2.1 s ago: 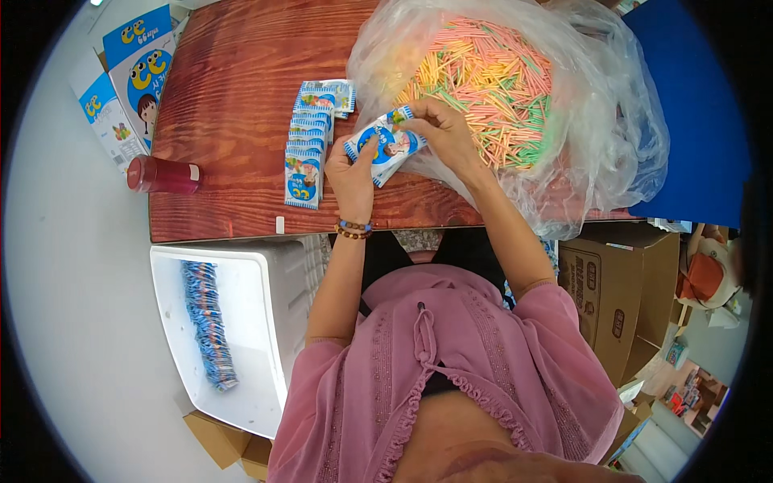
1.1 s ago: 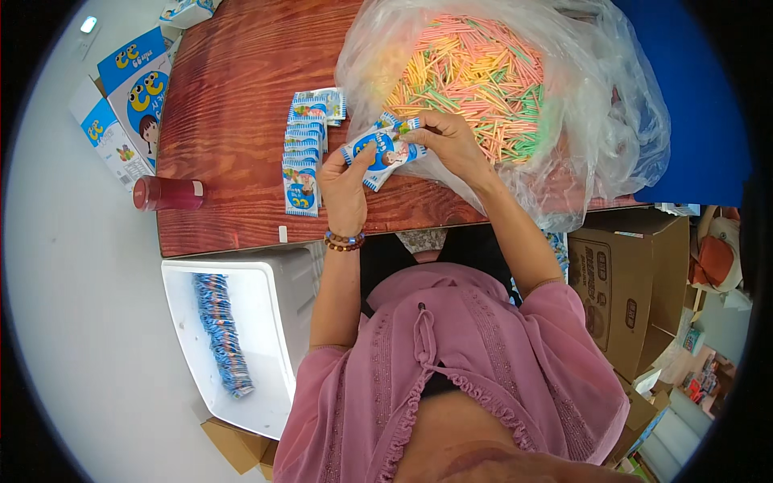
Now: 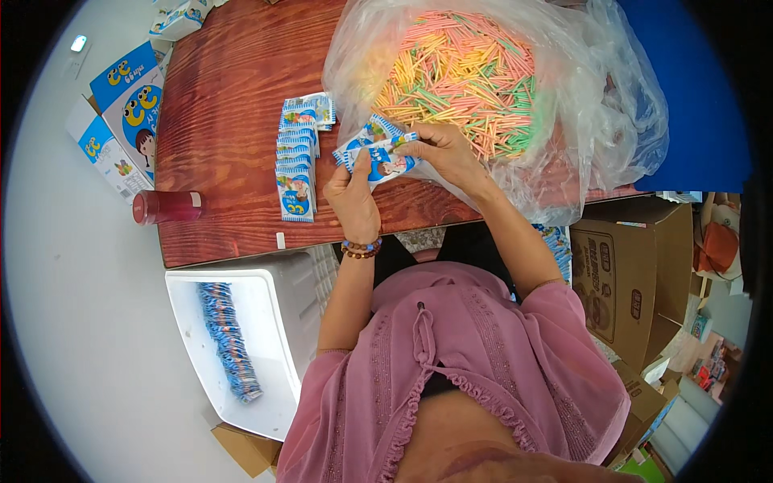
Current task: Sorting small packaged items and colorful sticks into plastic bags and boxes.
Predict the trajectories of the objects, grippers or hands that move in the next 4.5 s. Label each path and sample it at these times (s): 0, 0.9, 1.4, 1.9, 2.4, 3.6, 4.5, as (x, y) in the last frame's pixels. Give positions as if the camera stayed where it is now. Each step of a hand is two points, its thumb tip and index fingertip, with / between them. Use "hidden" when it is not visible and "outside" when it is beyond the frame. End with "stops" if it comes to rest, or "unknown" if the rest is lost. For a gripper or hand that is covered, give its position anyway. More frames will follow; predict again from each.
blue and white candy packet: (382, 161) (385, 163) (386, 163) (388, 161) (385, 163) (396, 139) (390, 143)
bunch of colorful candy sticks: hidden hidden hidden hidden (498, 71) (476, 92) (438, 110)
left hand: (363, 156)/(366, 152) (363, 154)/(371, 150) (362, 156)/(369, 153) (365, 156)/(369, 152) (362, 160)/(367, 154) (368, 141)/(380, 138) (365, 141)/(381, 132)
right hand: (403, 147)/(397, 144) (452, 135)/(446, 133) (483, 96)/(491, 87) (489, 86)/(496, 87) (493, 70)/(485, 68) (479, 81)/(463, 74) (427, 112)/(408, 100)

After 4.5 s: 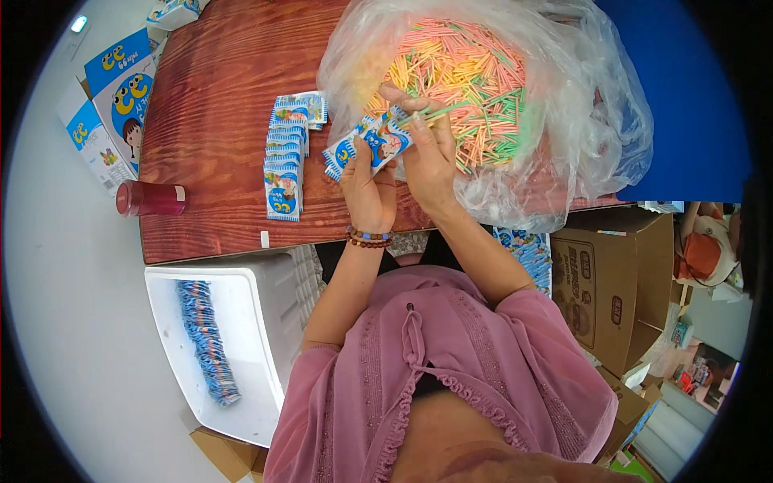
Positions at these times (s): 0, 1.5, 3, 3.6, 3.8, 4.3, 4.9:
blue and white candy packet: (380, 145) (284, 197) (280, 207) stops
blue and white candy packet: (347, 146) (347, 146) (351, 144) (370, 161) (373, 161) (375, 158) (388, 159)
left hand: (356, 142)/(372, 134) (278, 205)/(257, 198) (349, 147)/(345, 145) (351, 157)/(353, 153) (355, 157)/(356, 151) (347, 155)/(353, 151) (358, 155)/(364, 149)
right hand: (422, 116)/(403, 103) (297, 171)/(301, 178) (374, 136)/(369, 131) (388, 153)/(379, 143) (389, 147)/(384, 144) (402, 161)/(399, 152) (397, 188)/(384, 159)

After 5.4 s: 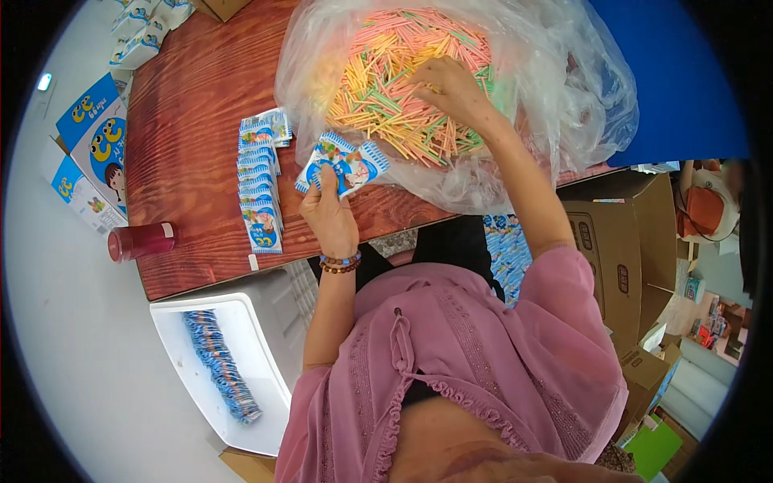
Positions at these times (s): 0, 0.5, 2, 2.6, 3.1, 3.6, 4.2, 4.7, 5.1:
blue and white candy packet: (355, 169) (351, 172) (349, 172) (352, 170) (351, 150) (340, 154) (302, 160) (266, 185) (265, 233)
bunch of colorful candy sticks: hidden hidden hidden (417, 83) (397, 107) (371, 121) hidden hidden hidden
left hand: (324, 172)/(333, 164) (321, 174)/(329, 167) (319, 175)/(326, 165) (322, 173)/(329, 163) (323, 158)/(331, 149) (314, 161)/(322, 150) (278, 174)/(291, 152) (256, 200)/(258, 183) (271, 245)/(249, 240)
right hand: (417, 98)/(412, 88) (413, 93)/(408, 83) (413, 82)/(411, 75) (416, 83)/(420, 88) (402, 98)/(384, 91) (366, 121)/(346, 111) (301, 148)/(281, 126) (272, 184)/(271, 175) (270, 220)/(274, 209)

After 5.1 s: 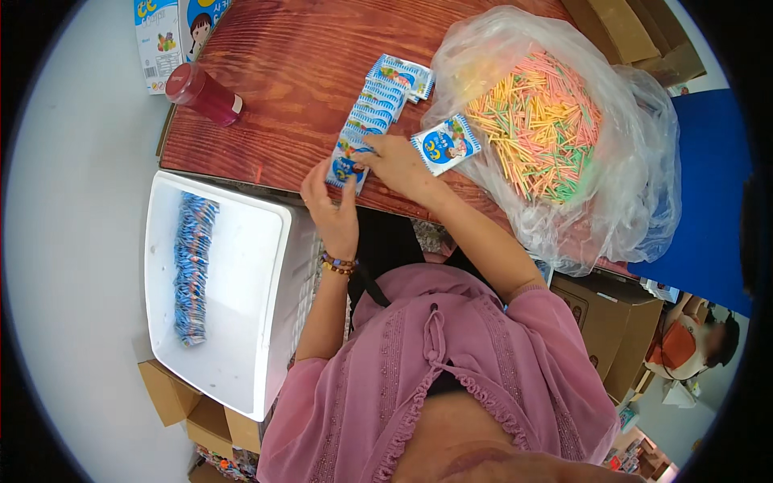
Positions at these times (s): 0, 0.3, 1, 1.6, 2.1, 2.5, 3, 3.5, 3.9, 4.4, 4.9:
blue and white candy packet: (444, 144) (434, 146) (459, 137) (471, 158) (472, 160) (476, 158) (487, 166) (484, 168) (476, 162) stops
left hand: (347, 179)/(327, 162) (358, 182)/(332, 162) (449, 139)/(435, 119) (460, 148)/(459, 141) (459, 149)/(459, 142) (452, 145)/(454, 140) (461, 151)/(461, 144) (457, 152)/(460, 146) (451, 151)/(453, 145) stops
right hand: (359, 156)/(363, 149) (428, 132)/(439, 119) (478, 132)/(473, 127) (486, 156)/(482, 154) (486, 158)/(481, 156) (493, 159)/(488, 152) (496, 184)/(494, 181) (549, 144)/(554, 146) (542, 145)/(548, 141) (542, 143)/(550, 141) (548, 126)/(543, 116)

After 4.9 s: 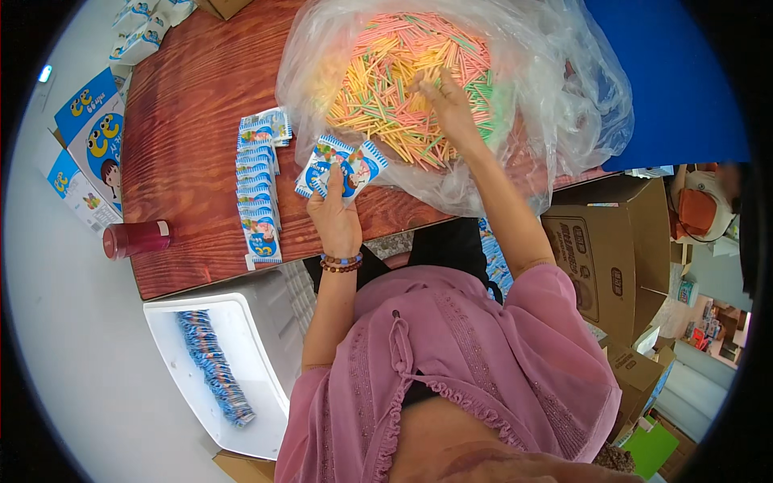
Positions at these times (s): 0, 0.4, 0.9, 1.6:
blue and white candy packet: (358, 169) (356, 167) (368, 146) (341, 153)
bunch of colorful candy sticks: (424, 85) (409, 99) (421, 101) (359, 128)
left hand: (330, 172)/(332, 164) (330, 169)/(333, 162) (339, 147)/(345, 142) (316, 157)/(324, 140)
right hand: (422, 83)/(415, 76) (411, 96)/(407, 93) (430, 86)/(408, 80) (358, 140)/(345, 112)

